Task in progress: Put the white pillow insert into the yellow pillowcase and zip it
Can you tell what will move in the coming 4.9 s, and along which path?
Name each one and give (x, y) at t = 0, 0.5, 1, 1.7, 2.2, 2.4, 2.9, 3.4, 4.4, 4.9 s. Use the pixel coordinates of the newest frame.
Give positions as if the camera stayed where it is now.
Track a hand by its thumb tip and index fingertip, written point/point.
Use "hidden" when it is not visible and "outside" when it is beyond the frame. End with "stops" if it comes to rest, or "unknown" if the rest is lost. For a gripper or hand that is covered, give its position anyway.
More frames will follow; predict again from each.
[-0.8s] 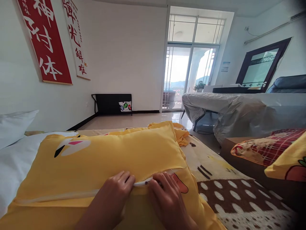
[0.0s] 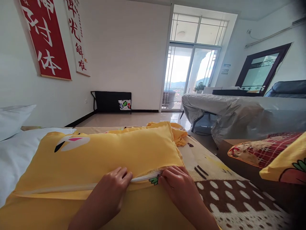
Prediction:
pillow in yellow rabbit-print pillowcase: (105, 179) (103, 181) (104, 181) (103, 180) (103, 181) (103, 181) (100, 183) (100, 186) (102, 185) (102, 184)
left hand: (118, 187)/(127, 189) (117, 188)/(127, 190) (115, 190)/(127, 189) (114, 192)/(127, 189) (115, 192)/(128, 189) (114, 192)/(128, 189) (119, 201)/(130, 197) (122, 206)/(131, 206) (115, 207)/(130, 203) (119, 202)/(130, 206)
right hand: (161, 174)/(166, 185) (166, 172)/(167, 180) (172, 173)/(171, 173) (174, 164)/(174, 168) (176, 163)/(177, 165) (179, 162)/(177, 164) (163, 182)/(166, 185) (171, 184)/(173, 194) (182, 178)/(179, 173) (167, 176)/(167, 178)

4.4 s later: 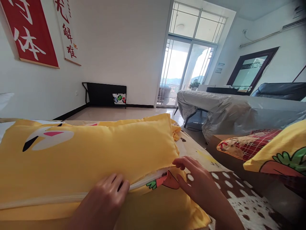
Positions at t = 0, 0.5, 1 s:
left hand: (108, 204)/(123, 198) (112, 199)/(124, 201) (120, 206)/(126, 213)
right hand: (177, 172)/(174, 167) (162, 170)/(161, 172) (174, 201)/(177, 201)

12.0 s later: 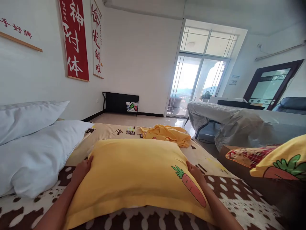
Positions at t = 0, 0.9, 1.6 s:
left hand: (94, 155)/(92, 163) (140, 140)/(138, 139) (115, 141)/(113, 139)
right hand: (186, 160)/(183, 164) (148, 142)/(148, 140) (169, 144)/(168, 143)

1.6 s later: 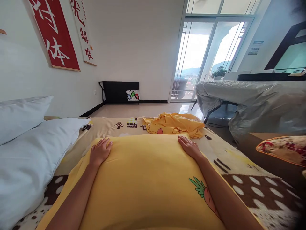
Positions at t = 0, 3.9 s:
pillow in yellow rabbit-print pillowcase: (146, 182) (146, 209)
left hand: (111, 142)/(110, 139) (82, 168)/(89, 153)
right hand: (180, 139)/(178, 136) (227, 170)/(219, 160)

